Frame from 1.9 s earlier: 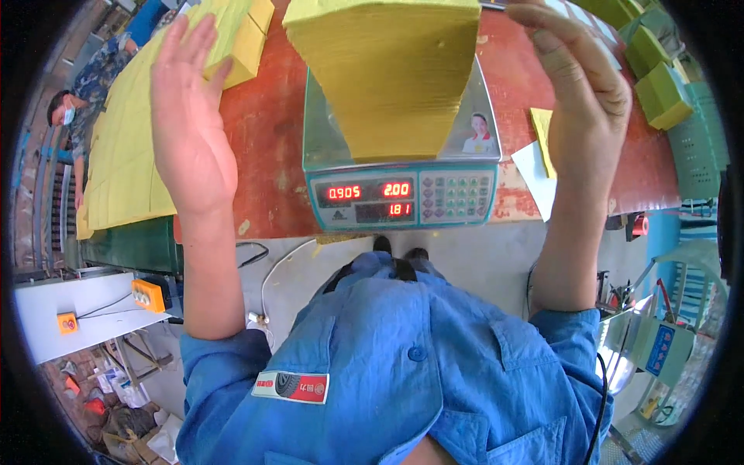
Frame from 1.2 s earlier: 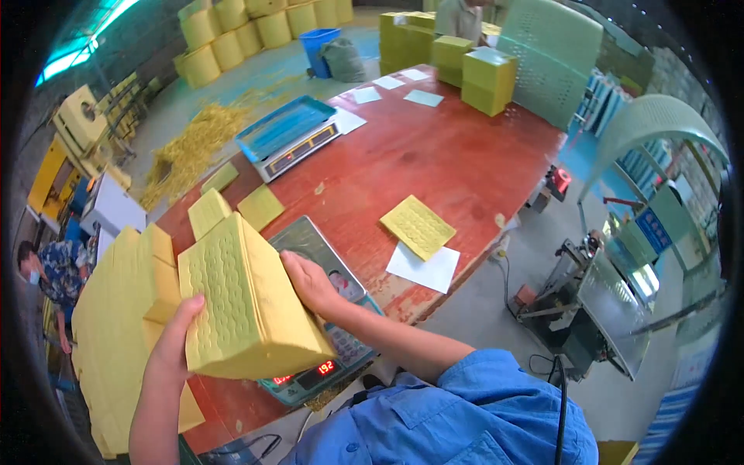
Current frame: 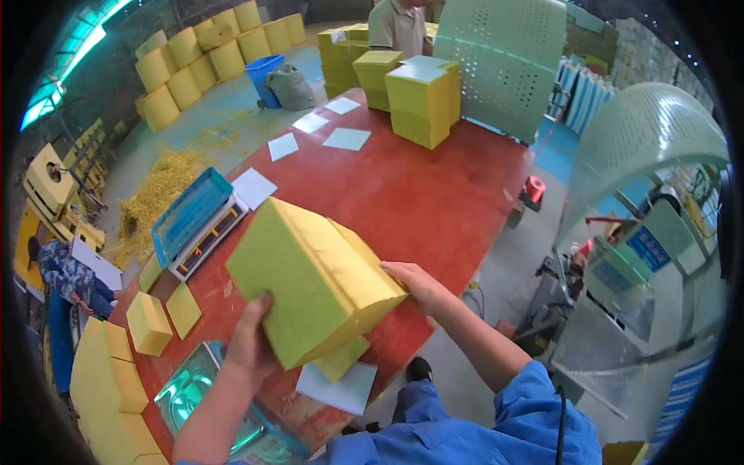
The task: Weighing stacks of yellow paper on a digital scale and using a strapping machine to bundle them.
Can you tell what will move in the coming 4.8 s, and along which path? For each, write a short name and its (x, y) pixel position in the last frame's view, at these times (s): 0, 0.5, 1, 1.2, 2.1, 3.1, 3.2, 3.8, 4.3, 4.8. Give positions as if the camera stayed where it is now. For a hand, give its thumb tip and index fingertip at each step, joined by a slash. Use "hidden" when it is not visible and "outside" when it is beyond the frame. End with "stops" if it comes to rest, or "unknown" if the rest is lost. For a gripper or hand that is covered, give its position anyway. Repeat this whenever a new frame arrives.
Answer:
tall stack of yellow paper: (314, 281) (377, 167) (395, 152) (386, 161) (406, 116) hidden hidden (403, 121) stops
left hand: (263, 293)/(288, 281) (372, 128)/(338, 133) (386, 161)/(390, 128) (391, 183)/(397, 127) (428, 161)/(430, 121) outside outside outside outside (112, 371)/(106, 364)
right hand: (383, 263)/(369, 271) (423, 159)/(417, 160) (411, 257)/(400, 243) (372, 242)/(364, 215) (388, 208)/(385, 204) outside/(535, 464) outside outside outside outside

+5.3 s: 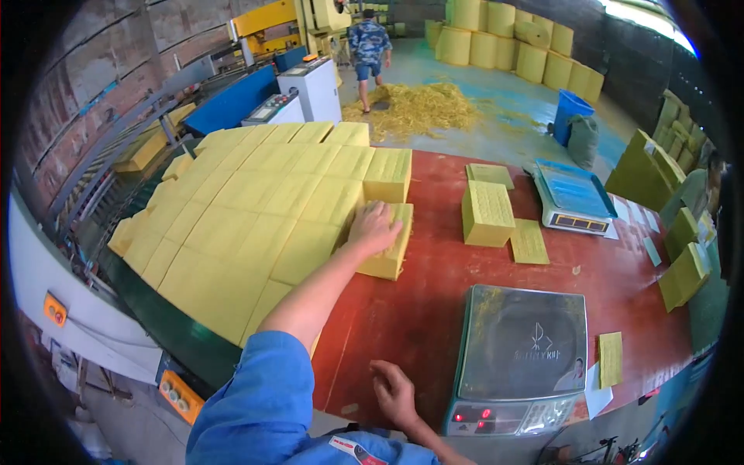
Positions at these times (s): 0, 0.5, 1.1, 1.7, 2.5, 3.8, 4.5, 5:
block of yellow paper: (386, 241) (389, 411) (515, 355) (540, 330) stops
block of yellow paper: (388, 174) (388, 174) (388, 174) (388, 174) (406, 209) (346, 408) (357, 411) (357, 413)
left hand: (399, 222)/(385, 203) (392, 410)/(382, 370) (490, 348)/(492, 325) (418, 311)/(426, 313) (424, 187)/(418, 175) (310, 418)/(328, 405) (335, 422)/(339, 403) (334, 425)/(338, 405)
right hand: (377, 381)/(375, 366) (397, 438)/(380, 415) (553, 390)/(560, 363) (539, 351)/(550, 322) (382, 349)/(381, 333) (374, 417)/(386, 398) (536, 261)/(546, 248) (529, 243)/(532, 240)

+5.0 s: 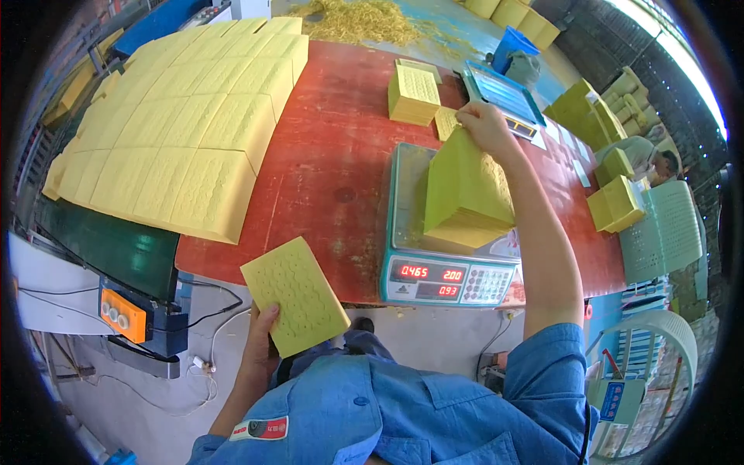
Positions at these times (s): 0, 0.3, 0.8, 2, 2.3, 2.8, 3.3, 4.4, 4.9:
block of yellow paper: (295, 295) (296, 297) (260, 307) (477, 162) (509, 152) (502, 150) (501, 155) (498, 162) (498, 162)
left hand: (274, 308)/(275, 289) (275, 308)/(275, 289) (229, 317)/(247, 302) (433, 187)/(436, 137) (503, 109)/(494, 119) (501, 105)/(485, 114) (500, 112)/(480, 119) (297, 341)/(291, 337) (319, 329)/(333, 305)
right hand: (457, 117)/(460, 117) (462, 90)/(462, 92) (427, 206)/(425, 191) (515, 191)/(496, 174) (526, 165)/(508, 164) (514, 166)/(497, 168) (513, 170)/(498, 166) (457, 319)/(448, 311) (406, 344)/(398, 336)

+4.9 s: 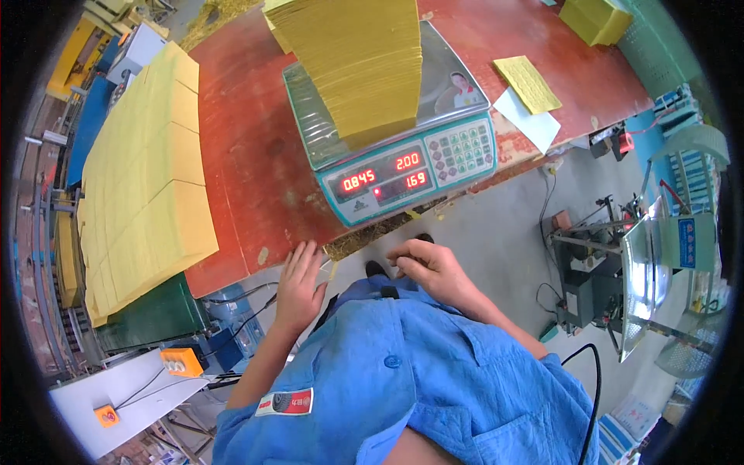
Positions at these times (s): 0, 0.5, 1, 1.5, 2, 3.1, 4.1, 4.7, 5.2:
thin sheaf of embossed yellow paper: (527, 84) (527, 84) (527, 84) (527, 82) (552, 88) outside outside stops
left hand: (323, 283)/(319, 254) (332, 279)/(338, 270) (518, 175)/(524, 162) (520, 106)/(503, 95) (542, 102)/(538, 103) outside outside/(274, 17) (249, 17)/(258, 53) (271, 226)/(288, 249)
right hand: (399, 264)/(390, 257) (397, 262)/(390, 254) (548, 148)/(542, 143) (546, 103)/(547, 95) (573, 124)/(568, 118) outside outside outside (491, 72)/(468, 63)

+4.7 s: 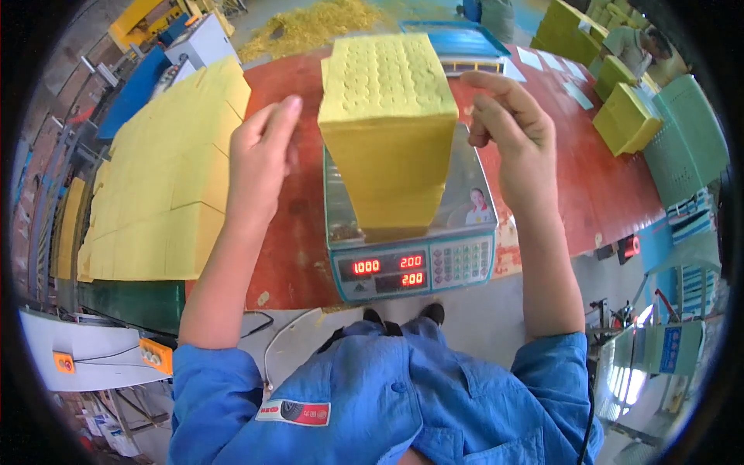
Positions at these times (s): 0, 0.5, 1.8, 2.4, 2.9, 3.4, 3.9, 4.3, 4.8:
thin sheaf of embossed yellow paper: hidden hidden hidden (340, 67) (343, 63) (284, 172) (292, 307) (277, 282) (381, 32)
left hand: (297, 103)/(298, 140) (275, 283)/(284, 306) (235, 179)/(240, 203) (348, 91)/(342, 85) (350, 84)/(350, 84) (265, 194)/(265, 187) (287, 338)/(273, 319) (254, 307)/(264, 294) (331, 30)/(331, 53)
right hand: (478, 101)/(465, 85) (493, 213)/(476, 202) (278, 322)/(264, 302) (268, 298)/(264, 281) (268, 292)/(263, 277) (275, 273)/(273, 268) (312, 324)/(315, 321) (324, 321)/(321, 303) (430, 46)/(439, 31)

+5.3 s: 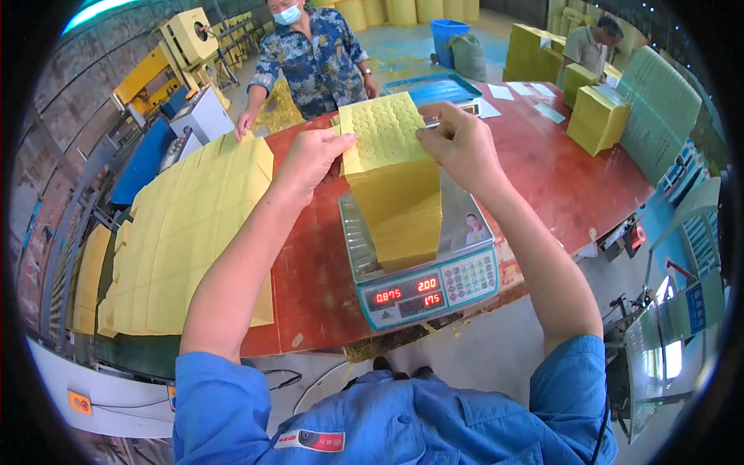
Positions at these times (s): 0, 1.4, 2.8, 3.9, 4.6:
block of yellow paper: (403, 238) (403, 238) (401, 263) (560, 203) (578, 163)
block of yellow paper: (395, 192) (395, 192) (389, 206) (558, 162) (587, 129)
thin sheaf of embossed yellow paper: (385, 133) hidden (374, 189) (548, 153) (584, 113)
left hand: (355, 134)/(350, 155) (272, 322)/(289, 350) (358, 173)/(379, 194) (560, 139)/(557, 154) (592, 144)/(599, 118)
right hand: (423, 137)/(425, 117) (507, 292)/(498, 277) (441, 264)/(442, 235) (581, 187)/(570, 189) (581, 174)/(581, 170)

